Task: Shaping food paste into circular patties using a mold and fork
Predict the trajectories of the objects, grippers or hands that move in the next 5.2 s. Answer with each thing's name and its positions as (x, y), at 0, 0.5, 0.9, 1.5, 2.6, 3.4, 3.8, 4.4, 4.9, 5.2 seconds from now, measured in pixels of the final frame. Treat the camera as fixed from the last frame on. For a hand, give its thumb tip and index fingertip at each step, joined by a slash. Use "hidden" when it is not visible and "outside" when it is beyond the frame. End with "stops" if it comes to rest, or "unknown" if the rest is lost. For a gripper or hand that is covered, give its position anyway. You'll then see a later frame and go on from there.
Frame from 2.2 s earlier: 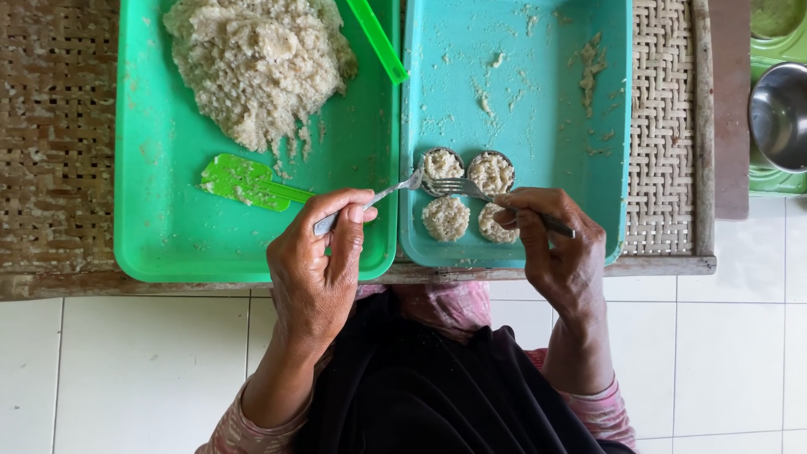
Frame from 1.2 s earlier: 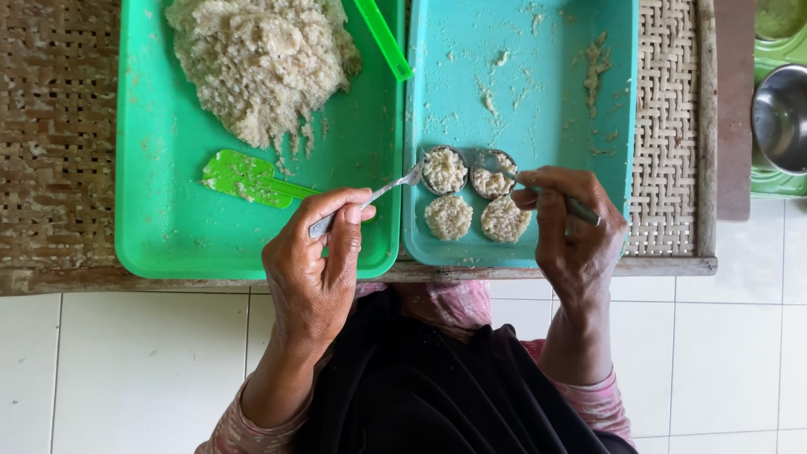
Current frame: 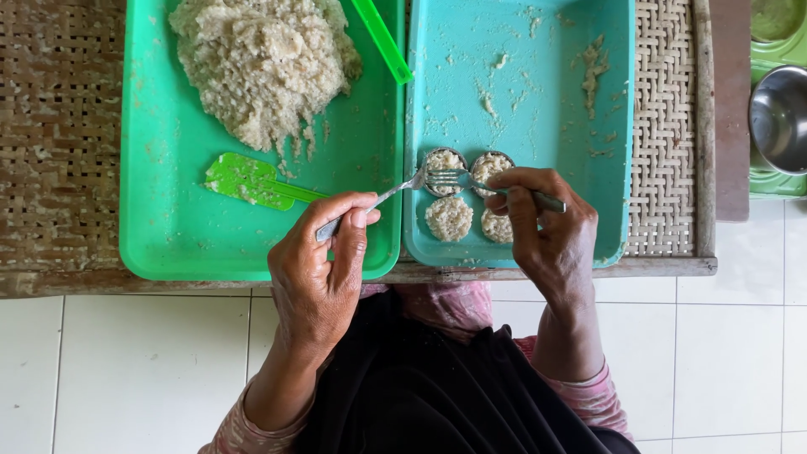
right hand: (514, 182)/(494, 184) (526, 177)/(503, 177) (517, 184)/(498, 186) (521, 182)/(501, 183) (524, 191)/(505, 188) (524, 195)/(506, 191) (516, 196)/(500, 195) (532, 195)/(515, 191) stops

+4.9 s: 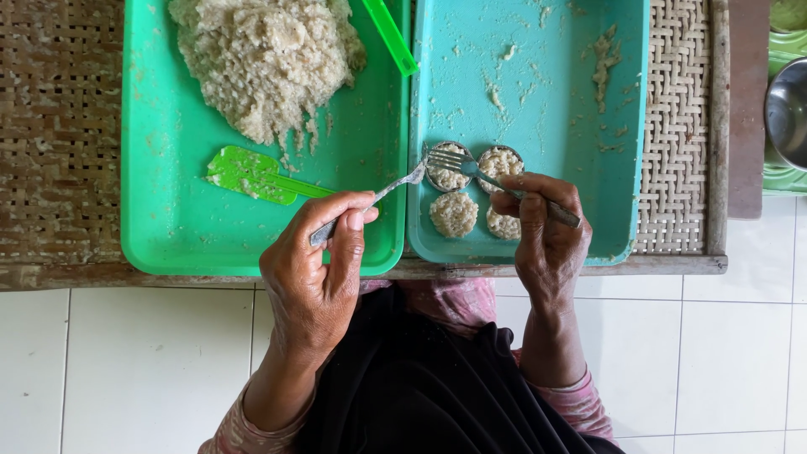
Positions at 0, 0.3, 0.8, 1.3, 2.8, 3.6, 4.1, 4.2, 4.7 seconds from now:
metal fork: (371, 202) (368, 203) (361, 202) (355, 203) (411, 195) (263, 166) (233, 154) (233, 153) (229, 188)
metal fork: (504, 187) (501, 184) (517, 180) (489, 196) (525, 180) (438, 121) (349, 88) (348, 93) (499, 139)
left hand: (357, 209)/(372, 197) (352, 210)/(369, 199) (341, 210)/(357, 198) (337, 212)/(354, 200) (398, 201)/(409, 191) (255, 182)/(241, 150) (218, 165)/(213, 139) (214, 167)/(203, 135) (191, 205)/(225, 163)
right hand: (537, 192)/(519, 186) (533, 188)/(517, 182) (566, 186)/(549, 177) (506, 190)/(490, 191) (556, 181)/(540, 177) (462, 141)/(451, 128) (367, 94)/(345, 89) (365, 97)/(344, 93) (557, 135)/(537, 130)

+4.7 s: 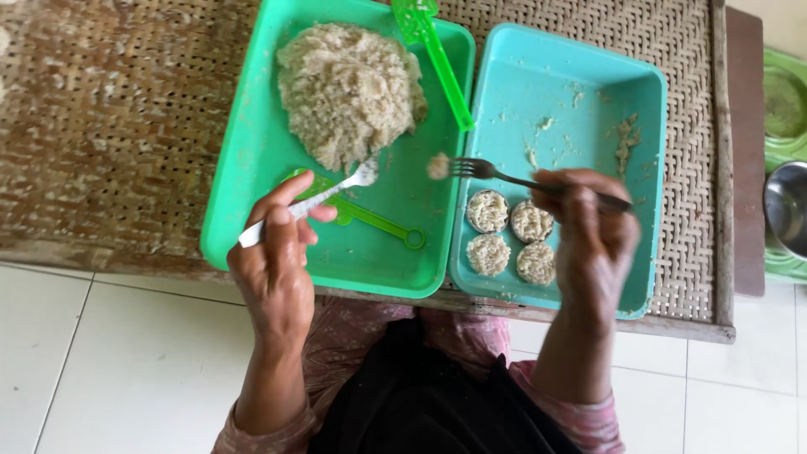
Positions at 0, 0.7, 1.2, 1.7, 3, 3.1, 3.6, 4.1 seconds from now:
metal fork: (315, 201) (454, 232) (451, 230) (450, 229) (446, 230) (448, 229) (438, 230) (321, 194)
metal fork: (536, 185) (539, 236) (551, 230) (549, 234) (591, 229) (598, 230) (594, 240) (449, 153)
left hand: (284, 210)/(313, 180) (437, 234)/(458, 228) (432, 232)/(453, 226) (431, 230)/(452, 226) (439, 232)/(446, 224) (439, 230)/(450, 222) (424, 234)/(437, 220) (300, 204)/(323, 187)
right hand: (585, 186)/(568, 182) (550, 251)/(541, 245) (577, 236)/(563, 230) (575, 232)/(565, 231) (614, 234)/(607, 227) (627, 232)/(623, 227) (618, 239)/(615, 233) (467, 168)/(456, 156)

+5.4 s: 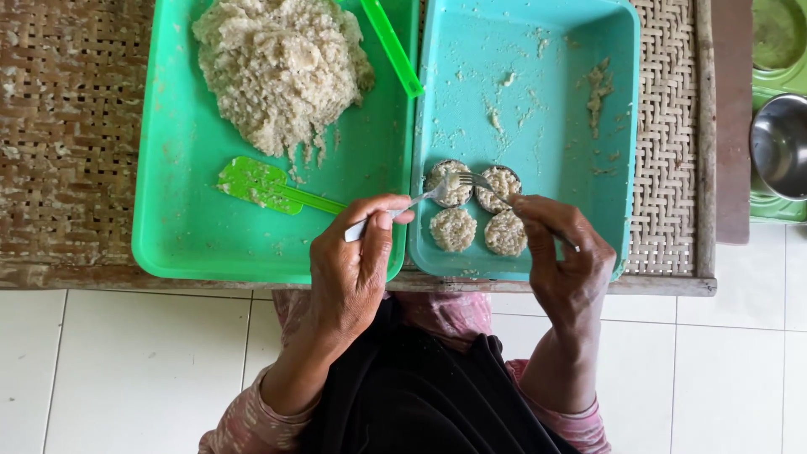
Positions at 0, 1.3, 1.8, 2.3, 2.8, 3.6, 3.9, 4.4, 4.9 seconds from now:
metal fork: (403, 208) (404, 202) (388, 216) (389, 217) (390, 216) (379, 216) (391, 216) (417, 208) (425, 213)
metal fork: (511, 204) (531, 199) (519, 201) (537, 218) (543, 203) (502, 207) (518, 194) (535, 203) (582, 213)
left hand: (382, 215)/(409, 203) (386, 207)/(411, 196) (367, 220)/(396, 207) (368, 222)/(395, 210) (368, 221)/(395, 208) (358, 223)/(386, 209) (374, 222)/(398, 208) (402, 210)/(425, 201) (418, 217)/(427, 202)
right hand: (527, 211)/(520, 210) (556, 200)/(546, 193) (545, 200)/(533, 195) (562, 216)/(548, 212) (568, 202)/(555, 197) (526, 206)/(513, 202) (550, 193)/(534, 188) (564, 202)/(547, 195) (608, 212)/(600, 207)

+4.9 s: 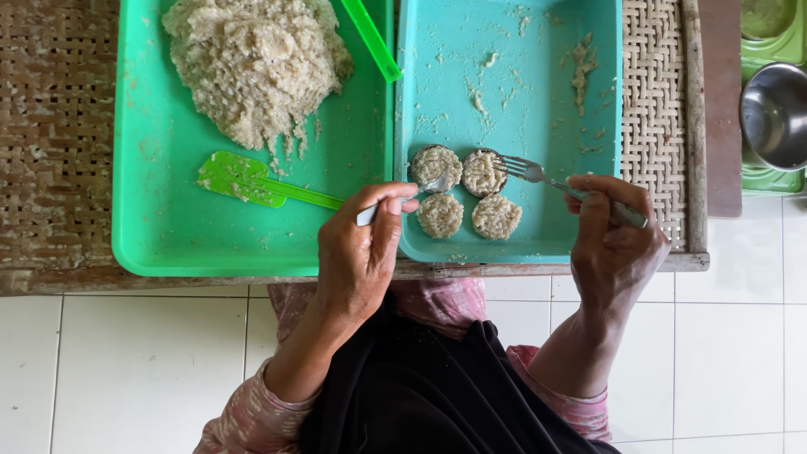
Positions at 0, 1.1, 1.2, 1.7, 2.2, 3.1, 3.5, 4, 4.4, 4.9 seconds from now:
metal fork: (406, 198) (453, 217) (439, 200) (358, 247) (336, 249) (348, 253) stops
metal fork: (570, 190) (473, 211) (470, 199) (368, 199) (355, 196) (362, 200) stops
metal ring mold: (435, 169) (435, 169) (435, 169) (435, 169) (435, 169) (432, 149) (435, 144) (462, 82) (450, 98) (448, 99)
left hand: (399, 203)/(408, 187) (462, 239)/(475, 196) (455, 239)/(476, 212) (344, 238)/(374, 211) (322, 235)/(359, 214) (345, 235)/(351, 218) (346, 234)/(348, 220) (349, 235)/(355, 216) stops
right hand: (596, 189)/(587, 183) (462, 261)/(457, 258) (443, 278)/(440, 265) (493, 144)/(466, 126) (475, 123)/(450, 121) (456, 126)/(449, 125) (455, 119)/(448, 117) (492, 73)/(489, 63) (485, 84)/(476, 72) (489, 70)/(474, 65)

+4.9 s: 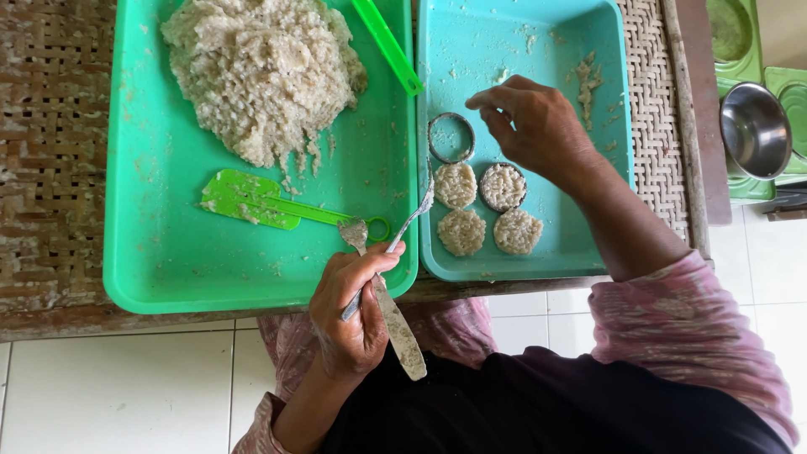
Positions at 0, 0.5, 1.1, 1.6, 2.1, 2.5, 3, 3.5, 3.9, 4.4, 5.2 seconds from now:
metal fork: (382, 298) (381, 298) (380, 300) (385, 299) (384, 298) (384, 299) (385, 302) (227, 350) (133, 337) (113, 329) (122, 329)
metal fork: (395, 241) (395, 241) (396, 242) (400, 240) (399, 238) (400, 239) (397, 242) (263, 232) (157, 217) (142, 221) (155, 217)
metal ring mold: (502, 187) (502, 187) (502, 187) (507, 190) (510, 188) (525, 144) (502, 138) (486, 138) (465, 138) stops
green plastic spatula with solid blade: (274, 204) (274, 204) (274, 204) (274, 204) (274, 204) (274, 204) (274, 204) (274, 204) (246, 203) (275, 108) (279, 121)
left hand: (377, 278)/(388, 257) (375, 279)/(389, 258) (374, 282)/(388, 258) (378, 280)/(394, 259) (377, 279)/(392, 255) (377, 279)/(393, 258) (378, 279)/(387, 261) (242, 298)/(238, 280) (131, 297)/(150, 265) (115, 294)/(136, 262) (127, 292)/(145, 261)
right hand: (490, 111)/(475, 106) (443, 157)/(445, 110) (530, 147)/(502, 143) (540, 163)/(516, 166) (521, 164)/(512, 160) (537, 124)/(536, 120) (527, 120)/(523, 115) (406, 139)/(390, 133) (321, 207)/(294, 194) (344, 123)/(335, 105) (333, 130)/(298, 113)

